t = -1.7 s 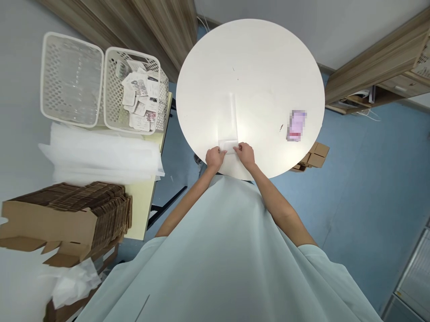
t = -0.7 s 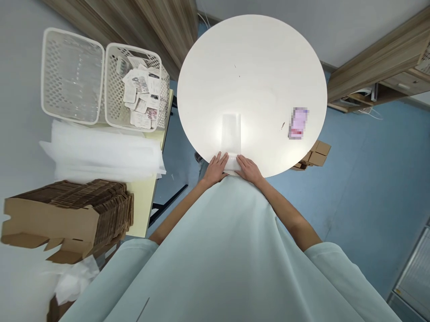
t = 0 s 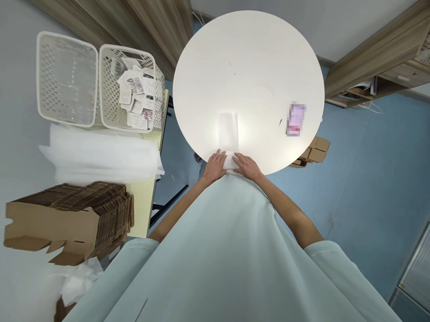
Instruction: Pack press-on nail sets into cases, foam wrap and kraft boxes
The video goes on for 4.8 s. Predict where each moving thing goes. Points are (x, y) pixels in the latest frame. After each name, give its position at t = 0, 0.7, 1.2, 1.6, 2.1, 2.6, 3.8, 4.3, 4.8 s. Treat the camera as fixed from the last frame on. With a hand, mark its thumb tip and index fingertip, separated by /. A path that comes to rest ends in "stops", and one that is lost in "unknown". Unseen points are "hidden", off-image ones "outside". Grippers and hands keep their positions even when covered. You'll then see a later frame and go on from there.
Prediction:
white foam wrap bundle: (228, 143) (229, 142) (228, 135) (227, 134) (228, 146) (229, 142) (206, 141) stops
left hand: (225, 169)/(228, 155) (227, 169)/(227, 154) (227, 148)/(221, 152) (227, 147)/(226, 136) (227, 167)/(227, 150) (224, 149)/(220, 153) (199, 148)/(197, 141) (177, 175)/(177, 164) (125, 213)/(123, 202)
right hand: (234, 169)/(232, 157) (234, 169)/(232, 157) (234, 147)/(235, 146) (235, 147)/(227, 139) (233, 165)/(230, 152) (234, 148)/(236, 148) (207, 145)/(209, 143) (208, 154)/(211, 155) (169, 171)/(174, 169)

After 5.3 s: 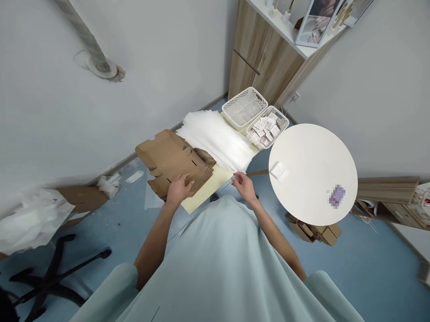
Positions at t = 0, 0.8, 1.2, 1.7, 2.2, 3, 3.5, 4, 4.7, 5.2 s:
kraft cardboard mailer box: (171, 163) (171, 162) (171, 160) (249, 146) (316, 163) (303, 181) stops
left hand: (193, 181)/(191, 175) (190, 178)/(195, 176) (170, 174)/(179, 163) (228, 164)/(253, 159) (298, 178)/(308, 182) (285, 189)/(292, 184) (286, 186)/(288, 187) unknown
right hand: (233, 178)/(232, 176) (208, 184)/(204, 176) (207, 186)/(203, 179) (285, 153)/(276, 164) (338, 188)/(328, 191) (321, 193)/(320, 191) (306, 186)/(311, 182) (297, 197)/(308, 186) stops

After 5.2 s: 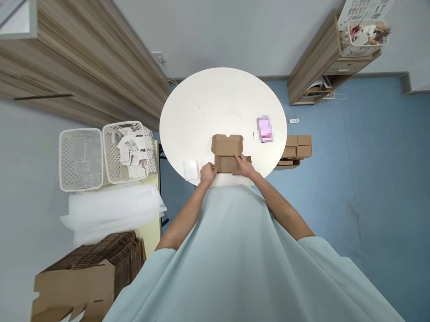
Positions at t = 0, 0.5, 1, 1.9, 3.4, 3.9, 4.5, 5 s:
white foam wrap bundle: (191, 169) (191, 169) (191, 169) (191, 169) (211, 169) (225, 166) stops
left hand: (216, 167)/(214, 166) (212, 172)/(212, 172) (212, 173)/(212, 174) (213, 175)/(214, 175) (207, 172)/(208, 172) (223, 169)/(217, 167) (222, 170)/(220, 170) (220, 167)/(220, 164)
right hand: (233, 174)/(234, 152) (239, 165)/(241, 154) (240, 165)/(240, 168) (239, 165)/(239, 167) (219, 167)/(221, 168) (231, 165)/(231, 170) (231, 167)/(231, 171) (230, 169)/(229, 165)

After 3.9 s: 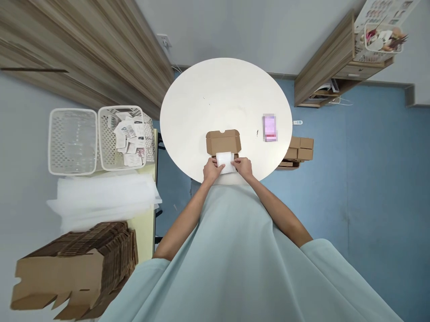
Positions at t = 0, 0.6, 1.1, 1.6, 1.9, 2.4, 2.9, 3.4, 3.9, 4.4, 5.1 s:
kraft cardboard mailer box: (224, 149) (224, 149) (226, 151) (226, 153) (225, 152) (225, 150) (225, 153) (226, 156) (226, 160) (227, 160) (228, 165)
left hand: (223, 165)/(217, 163) (222, 166)/(221, 166) (221, 163)/(221, 160) (214, 148)/(206, 139) (215, 147)/(207, 136) (215, 145)/(208, 138) (216, 158)/(214, 144) (214, 168)/(215, 157) (215, 173)/(218, 168) (214, 172)/(215, 166) (216, 169)/(214, 166)
right hand: (232, 162)/(232, 167) (232, 164)/(231, 168) (231, 165)/(230, 162) (240, 145)/(245, 141) (236, 143)/(241, 135) (238, 142)/(245, 136) (238, 157)/(240, 143) (242, 168)/(241, 158) (239, 172)/(239, 167) (241, 170)/(240, 165) (242, 163)/(240, 165)

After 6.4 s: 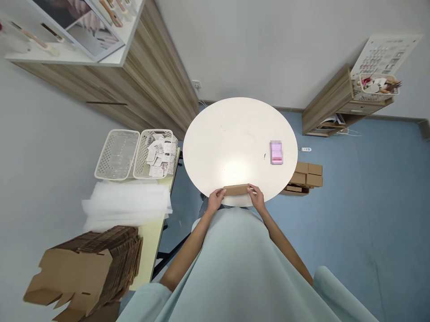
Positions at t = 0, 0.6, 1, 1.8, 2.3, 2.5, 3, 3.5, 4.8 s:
kraft cardboard mailer box: (236, 190) (236, 191) (242, 201) (294, 205) (318, 186) (316, 182) (302, 177) (298, 176) (303, 179)
left hand: (226, 188)/(225, 189) (230, 201)/(229, 197) (230, 208)/(231, 205) (279, 206)/(280, 203) (307, 190)/(306, 187) (307, 187)/(306, 184) (296, 182)/(295, 179) (294, 181)/(291, 178) (317, 188)/(313, 185)
right hand: (248, 188)/(247, 184) (247, 196)/(249, 195) (254, 209)/(255, 209) (309, 219)/(306, 218) (334, 194)/(329, 195) (329, 189)/(325, 191) (311, 183)/(310, 184) unknown

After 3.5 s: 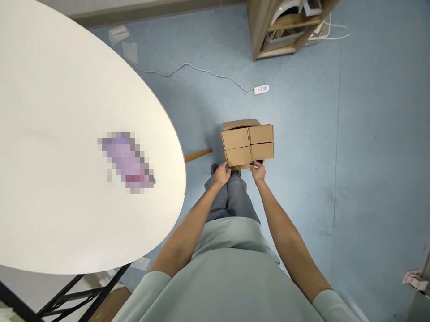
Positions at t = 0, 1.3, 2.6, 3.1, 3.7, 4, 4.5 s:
kraft cardboard mailer box: (239, 157) (234, 174) (234, 174) hidden hidden hidden hidden
left hand: (231, 170)/(229, 163) outside/(153, 314) outside outside outside outside unknown

